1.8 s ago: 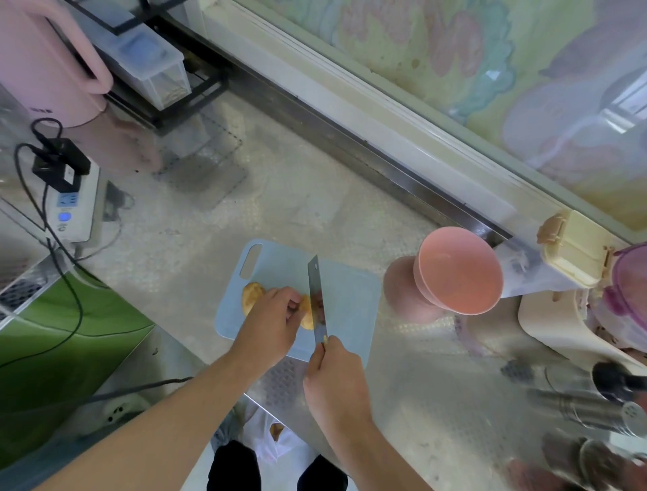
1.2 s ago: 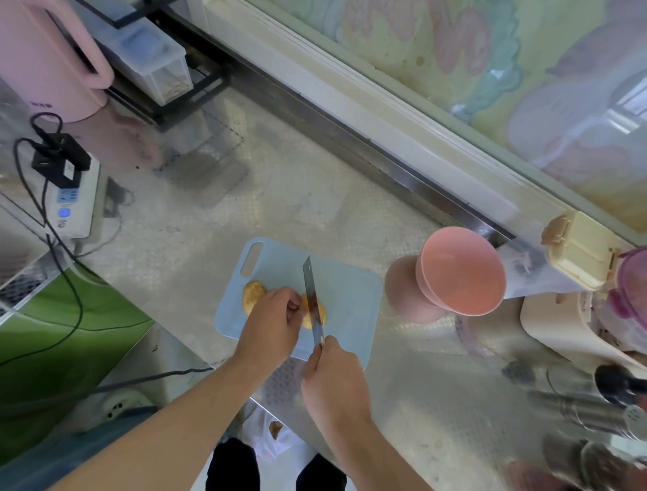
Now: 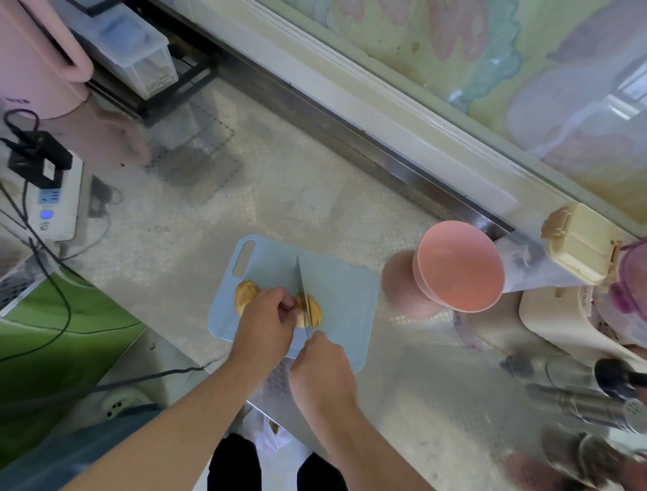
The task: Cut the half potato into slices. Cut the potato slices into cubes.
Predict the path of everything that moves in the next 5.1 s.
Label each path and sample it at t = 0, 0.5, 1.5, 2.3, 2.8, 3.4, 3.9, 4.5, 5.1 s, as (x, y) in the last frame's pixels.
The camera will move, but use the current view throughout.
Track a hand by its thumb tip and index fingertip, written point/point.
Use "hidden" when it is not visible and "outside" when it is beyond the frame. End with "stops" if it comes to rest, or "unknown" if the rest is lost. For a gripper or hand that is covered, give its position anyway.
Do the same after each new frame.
steel kitchen knife: (304, 300) (304, 296) (310, 313) (333, 290) (337, 273) (311, 302) (305, 305) (302, 303) (298, 303)
left hand: (291, 312)/(294, 312) (278, 292)/(292, 283) (303, 290)/(319, 299) (296, 310)/(290, 300) (320, 322)/(309, 282) (292, 304)/(290, 310) stops
right hand: (305, 354)/(306, 353) (308, 355)/(306, 349) (313, 341)/(309, 343) (339, 335)/(339, 355) (347, 311)/(349, 331) (322, 345)/(322, 366) (312, 350)/(311, 368) (301, 357)/(300, 360) (298, 355)/(303, 359)

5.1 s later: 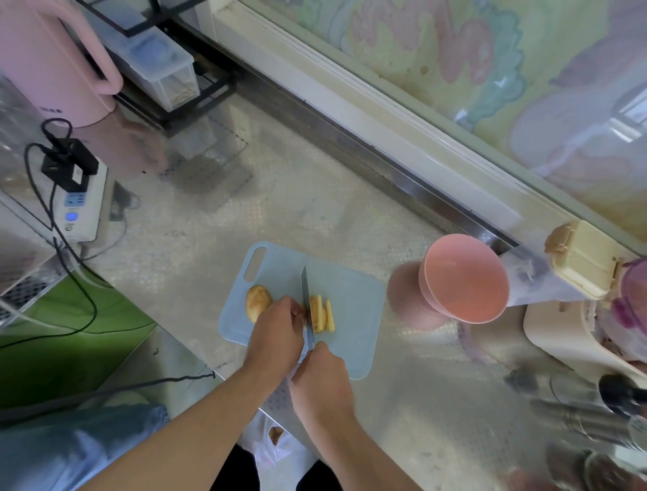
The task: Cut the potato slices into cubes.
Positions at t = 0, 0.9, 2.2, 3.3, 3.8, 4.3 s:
steel kitchen knife: (307, 309) (353, 303) (339, 303) (335, 306) (336, 304) (336, 300)
left hand: (297, 311)/(300, 314) (325, 315)/(324, 291) (321, 323)/(321, 293) (313, 330)/(314, 306) (316, 322)/(320, 296) (314, 315)/(317, 306)
right hand: (306, 360)/(310, 363) (355, 351)/(351, 370) (351, 344)/(349, 361) (348, 346)/(347, 361) (348, 342)/(347, 358) (348, 340)/(347, 358)

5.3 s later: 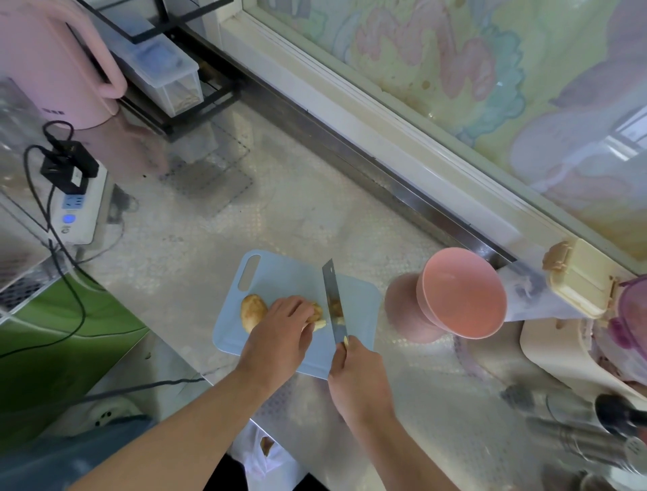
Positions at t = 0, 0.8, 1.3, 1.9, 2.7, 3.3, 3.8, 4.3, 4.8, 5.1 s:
steel kitchen knife: (335, 304) (321, 305) (328, 302) (321, 303) (324, 299) (318, 302) (314, 297) (317, 301) (314, 301) (309, 298)
left hand: (308, 326)/(311, 318) (308, 326)/(310, 321) (312, 327)/(311, 319) (309, 322)/(307, 321) (304, 319)/(306, 319) (300, 320)/(302, 325) stops
right hand: (346, 352)/(344, 365) (336, 360)/(333, 359) (339, 348)/(337, 360) (334, 347)/(333, 363) (337, 343)/(334, 359) (334, 346)/(333, 364) (324, 349)/(320, 352) (323, 343)/(320, 354) (325, 354)/(322, 360) (318, 355)/(315, 352)

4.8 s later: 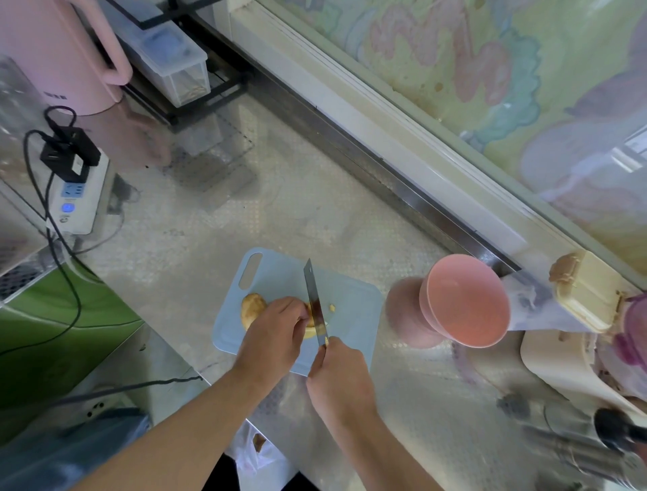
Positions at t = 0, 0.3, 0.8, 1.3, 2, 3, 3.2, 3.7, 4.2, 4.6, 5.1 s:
right hand: (326, 358)/(322, 364) (318, 359)/(316, 355) (324, 344)/(322, 362) (325, 350)/(322, 366) (319, 350)/(315, 358) (326, 353)/(324, 374) (326, 353)/(323, 374) (318, 366)/(316, 372) (324, 351)/(321, 372) (321, 352)/(319, 374) (318, 361)/(315, 372)

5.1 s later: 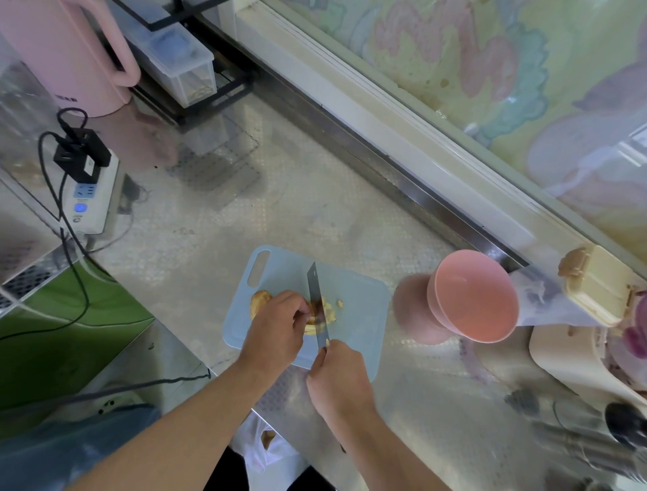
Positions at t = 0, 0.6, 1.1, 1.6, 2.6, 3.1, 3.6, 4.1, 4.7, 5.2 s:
right hand: (328, 356)/(325, 367) (327, 342)/(326, 363) (327, 344)/(324, 362) (323, 356)/(320, 361) (324, 347)/(324, 369) stops

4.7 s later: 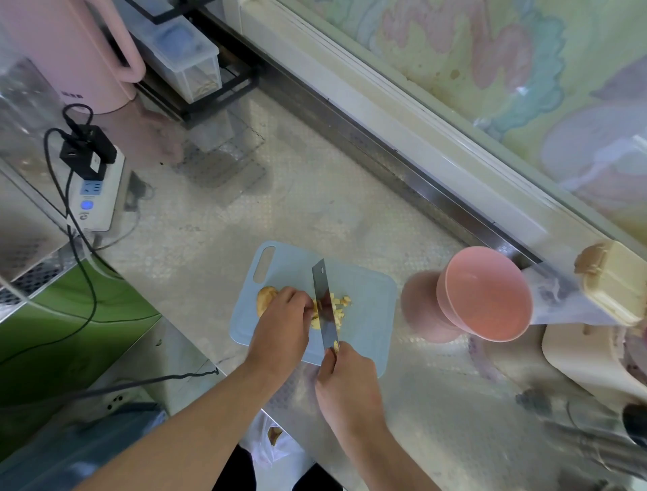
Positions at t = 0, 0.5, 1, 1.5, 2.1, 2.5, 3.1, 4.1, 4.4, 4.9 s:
steel kitchen knife: (325, 305) (324, 303) (323, 302) (324, 293) (321, 299) (318, 299) (325, 290) (316, 297) stops
right hand: (336, 349)/(334, 370) (335, 347)/(334, 369) (332, 348)/(331, 363) (333, 338)/(332, 358) (329, 343)/(327, 362) (326, 353)/(323, 357) (332, 332)/(331, 351) (325, 342)/(322, 356) (322, 358)/(318, 358) (323, 343)/(321, 356)

